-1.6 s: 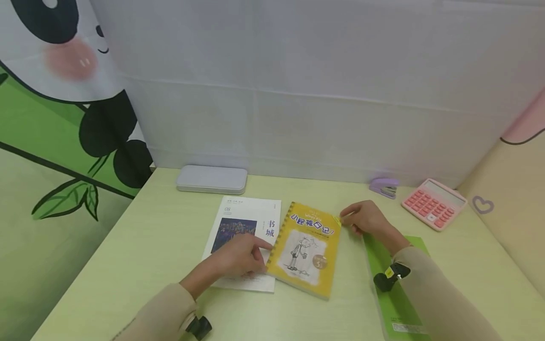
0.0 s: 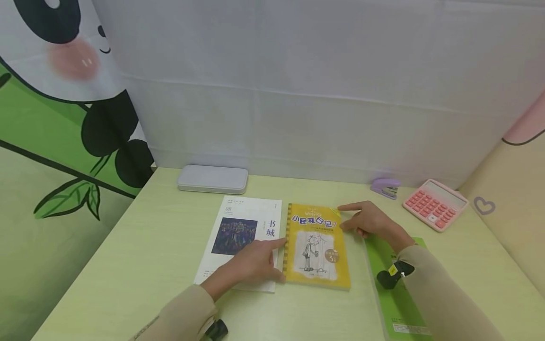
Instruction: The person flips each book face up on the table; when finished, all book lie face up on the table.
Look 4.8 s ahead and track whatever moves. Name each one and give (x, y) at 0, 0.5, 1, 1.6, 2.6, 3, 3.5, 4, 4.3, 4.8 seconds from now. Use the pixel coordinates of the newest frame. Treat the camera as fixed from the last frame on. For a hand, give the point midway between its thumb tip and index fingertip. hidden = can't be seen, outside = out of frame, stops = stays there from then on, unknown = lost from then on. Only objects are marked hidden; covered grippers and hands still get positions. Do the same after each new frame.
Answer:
left hand: (279, 257) (281, 255) (282, 254) (282, 254) (291, 266) (302, 270) (331, 285) (341, 289) stops
right hand: (331, 217) (332, 214) (332, 213) (342, 208) (407, 241) (412, 247) (420, 260) (428, 272) (429, 275) (432, 280)

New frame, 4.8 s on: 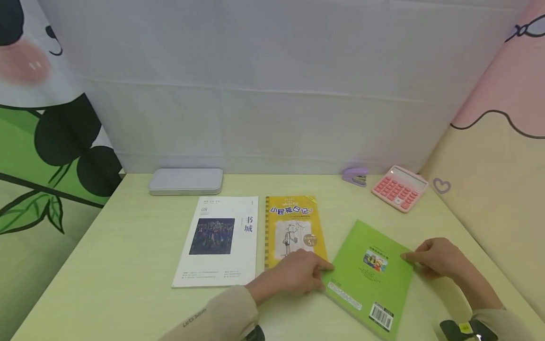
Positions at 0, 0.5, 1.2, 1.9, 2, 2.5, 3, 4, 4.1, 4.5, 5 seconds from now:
green illustrated storybook: (370, 276) (369, 276) (370, 275) (374, 277) (374, 278) (373, 275) (374, 272) (378, 257) (377, 257) (371, 246) (352, 228)
left hand: (321, 278) (321, 280) (320, 280) (320, 281) (320, 282) (322, 289) (325, 295) (323, 291) (321, 293) (315, 274) (298, 225)
right hand: (400, 257) (403, 252) (404, 243) (415, 251) (415, 251) (413, 246) (409, 240) (414, 233) (414, 232) (411, 221) (396, 212)

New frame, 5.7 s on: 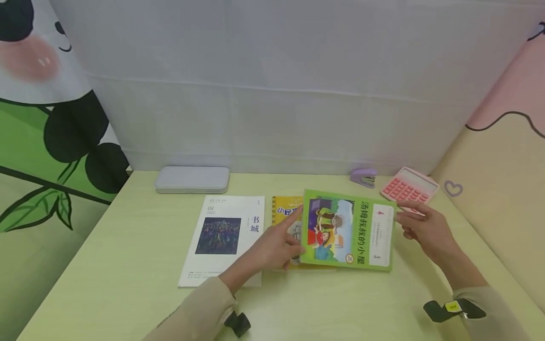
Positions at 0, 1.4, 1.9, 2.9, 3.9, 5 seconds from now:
green illustrated storybook: (347, 231) (342, 239) (341, 239) (339, 238) (340, 239) (345, 241)
left hand: (296, 227) (293, 235) (291, 235) (290, 210) (290, 212) (290, 232)
right hand: (387, 210) (372, 226) (370, 230) (376, 254) (379, 256) (387, 236)

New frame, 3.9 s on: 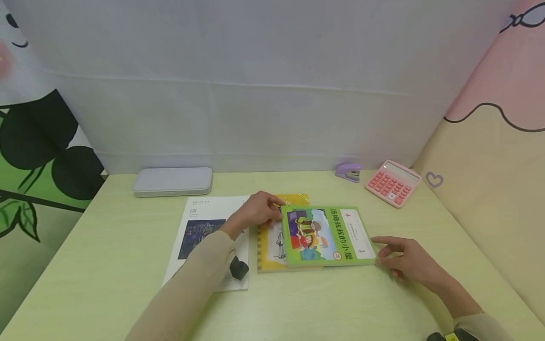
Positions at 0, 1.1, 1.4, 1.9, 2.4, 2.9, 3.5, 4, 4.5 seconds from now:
green illustrated storybook: (327, 235) (332, 237) (333, 236) (338, 236) (344, 235) (349, 232) (350, 231) (352, 229) (356, 229)
left hand: (277, 210) (277, 231) (280, 237) (291, 246) (303, 247) (313, 243) (321, 249) (322, 244) (325, 244)
right hand: (366, 250) (373, 230) (371, 225) (365, 223) (364, 218) (362, 212) (360, 209) (361, 207) (364, 207)

